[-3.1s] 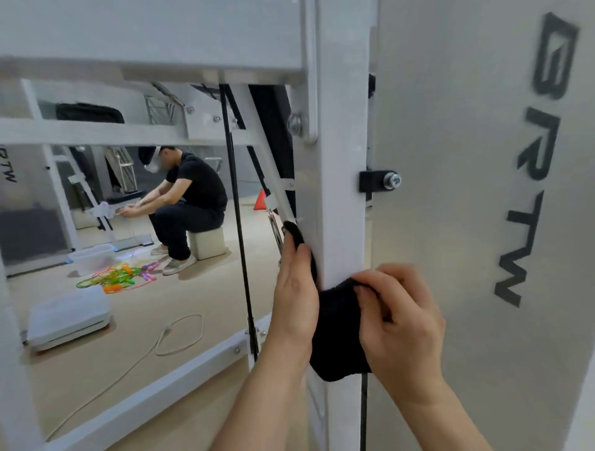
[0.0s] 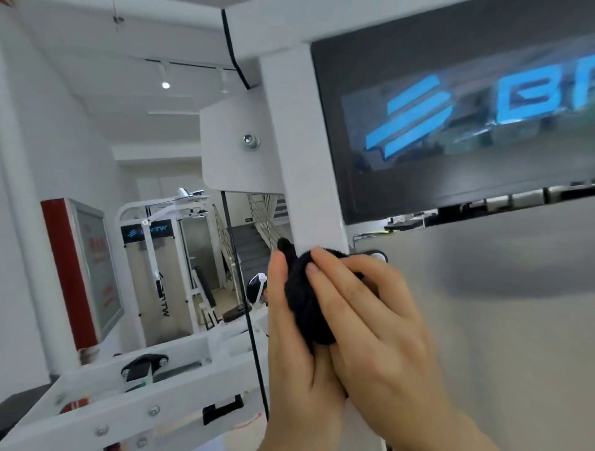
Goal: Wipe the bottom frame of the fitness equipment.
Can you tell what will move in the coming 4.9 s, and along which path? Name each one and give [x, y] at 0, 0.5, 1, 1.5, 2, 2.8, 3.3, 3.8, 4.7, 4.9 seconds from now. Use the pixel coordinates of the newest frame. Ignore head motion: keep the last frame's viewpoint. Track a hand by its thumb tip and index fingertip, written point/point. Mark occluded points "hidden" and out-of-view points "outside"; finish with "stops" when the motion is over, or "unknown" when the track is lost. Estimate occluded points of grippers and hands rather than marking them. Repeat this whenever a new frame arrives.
black cleaning cloth: hidden [297, 77] [390, 24] [457, 97] [566, 173] outside outside outside outside outside

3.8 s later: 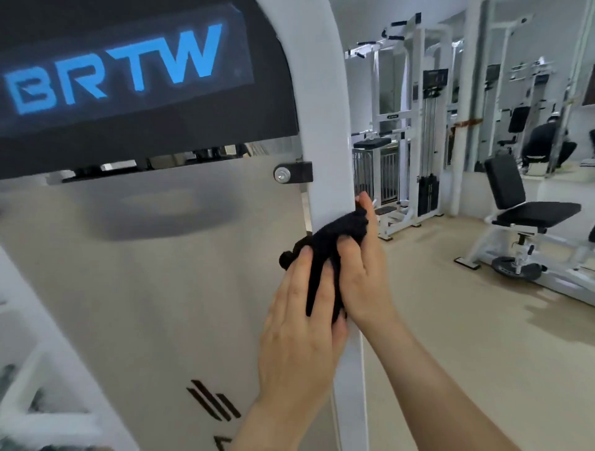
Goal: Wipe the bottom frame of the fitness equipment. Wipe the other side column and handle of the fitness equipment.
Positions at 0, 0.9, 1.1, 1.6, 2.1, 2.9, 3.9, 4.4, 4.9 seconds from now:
black cleaning cloth: [325, 256] [352, 313] [362, 360] outside outside [371, 316] [452, 331] [361, 294] [364, 298]
left hand: [337, 306]/[324, 261] [371, 340]/[341, 307] [378, 404]/[351, 357] [404, 411]/[433, 417] [458, 429]/[451, 428] [322, 314]/[328, 299] [403, 310]/[403, 302] [335, 347]/[339, 345] [356, 308]/[321, 301]
right hand: [339, 238]/[354, 196] [351, 292]/[345, 258] [355, 340]/[342, 307] [449, 397]/[389, 379] [450, 384]/[452, 390] [348, 255]/[316, 274] [430, 328]/[396, 314] [354, 260]/[353, 247] [353, 253]/[329, 253]

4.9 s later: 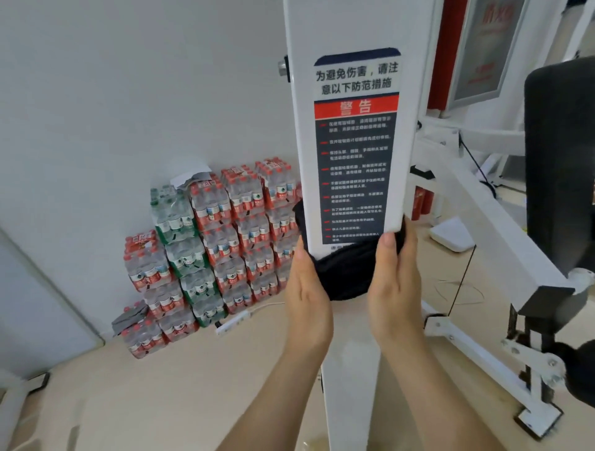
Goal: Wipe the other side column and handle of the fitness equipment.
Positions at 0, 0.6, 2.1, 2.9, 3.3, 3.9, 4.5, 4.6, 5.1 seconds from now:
black cleaning cloth: [348, 272] [356, 236] [335, 450] outside outside [568, 164] [542, 236] [529, 241] [510, 228]
left hand: [299, 245]/[321, 228] [298, 199]/[306, 169] [287, 386]/[290, 399] [379, 383]/[393, 407] [579, 399]/outside [510, 164]/[554, 149] [552, 245]/[507, 226] [543, 252]/[509, 231] [512, 241]/[486, 220]
right hand: [393, 230]/[379, 208] [411, 179]/[392, 153] [397, 431]/outside outside outside [594, 76]/outside [531, 212]/[524, 215] [529, 207]/[507, 194] [517, 210]/[472, 203]

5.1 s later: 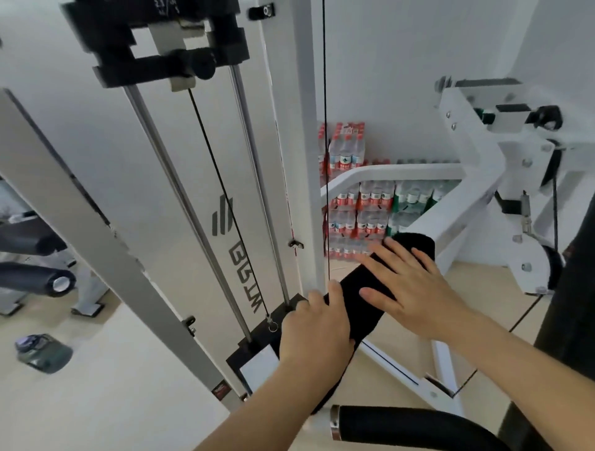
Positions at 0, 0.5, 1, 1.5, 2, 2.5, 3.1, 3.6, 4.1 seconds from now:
black cleaning cloth: [361, 307] [325, 330] [296, 361] [307, 341] [330, 327] [409, 258] [460, 211] [367, 294] [361, 305]
left hand: [353, 323]/[333, 276] [332, 346]/[306, 294] [307, 362]/[286, 331] [293, 363]/[294, 314] [327, 333]/[340, 294] [412, 277]/[399, 257] [469, 224]/[451, 217] [368, 310]/[367, 273] [354, 291]/[344, 310]
right hand: [366, 286]/[357, 250] [327, 313]/[340, 268] [307, 320]/[311, 279] [323, 294]/[371, 269] [346, 269]/[403, 264] [409, 223]/[469, 208] [458, 182]/[509, 169] [385, 253]/[433, 256] [387, 258]/[408, 256]

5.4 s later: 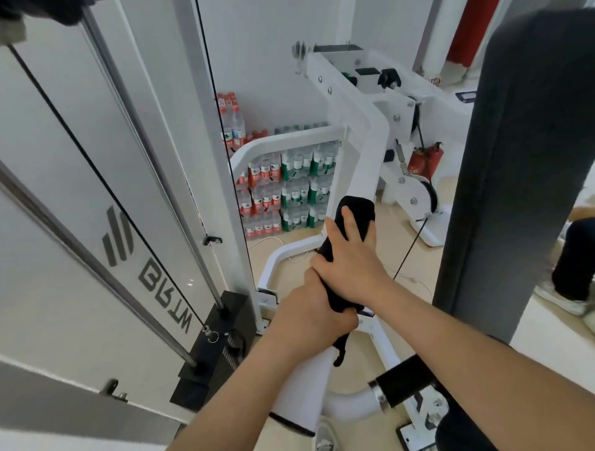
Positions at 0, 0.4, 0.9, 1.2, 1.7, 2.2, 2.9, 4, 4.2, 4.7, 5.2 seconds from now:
black cleaning cloth: [342, 274] [369, 192] [374, 157] [365, 193] [331, 299] [325, 306] [330, 301] [349, 272] [341, 259] [351, 281] [369, 206]
left hand: [350, 306]/[330, 280] [378, 204]/[359, 190] [390, 164]/[375, 165] [382, 210]/[362, 191] [327, 320]/[326, 290] [275, 358]/[286, 362] [282, 252]/[295, 253] [337, 227]/[339, 224] [309, 212]/[321, 208] [366, 265]/[348, 247] [376, 199]/[356, 176]
right hand: [314, 253]/[328, 216] [346, 172]/[364, 143] [361, 139]/[387, 119] [353, 164]/[382, 149] [319, 278]/[349, 231] [304, 404]/[314, 379] [375, 275]/[368, 271] [371, 233]/[369, 229] [379, 225]/[387, 225] [354, 267]/[351, 281] [365, 178]/[351, 193]

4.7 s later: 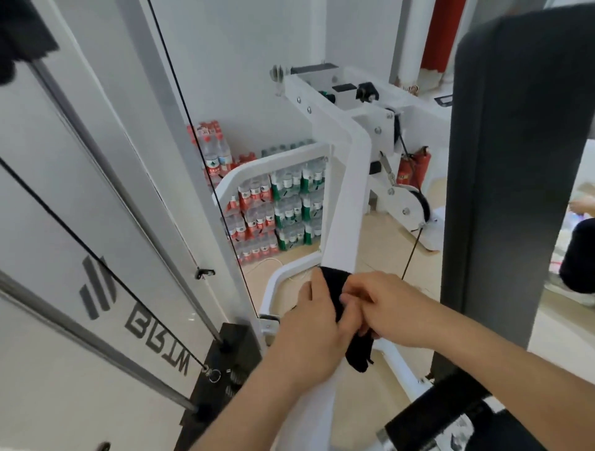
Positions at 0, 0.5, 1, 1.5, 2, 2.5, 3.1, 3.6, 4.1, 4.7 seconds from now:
black cleaning cloth: [346, 312] [358, 225] [361, 193] [347, 274] [307, 416] outside outside outside outside outside
left hand: [359, 296]/[339, 274] [365, 217]/[341, 195] [367, 193]/[350, 174] [363, 285]/[328, 245] [282, 396]/[290, 374] outside outside outside outside/[332, 434] outside
right hand: [347, 296]/[346, 313] [350, 197]/[338, 214] [348, 168]/[342, 185] [326, 248]/[326, 272] [318, 378]/[335, 380] [333, 378]/[340, 340] [329, 432]/[350, 435] outside [408, 450]/[420, 427] [368, 441]/[348, 417]

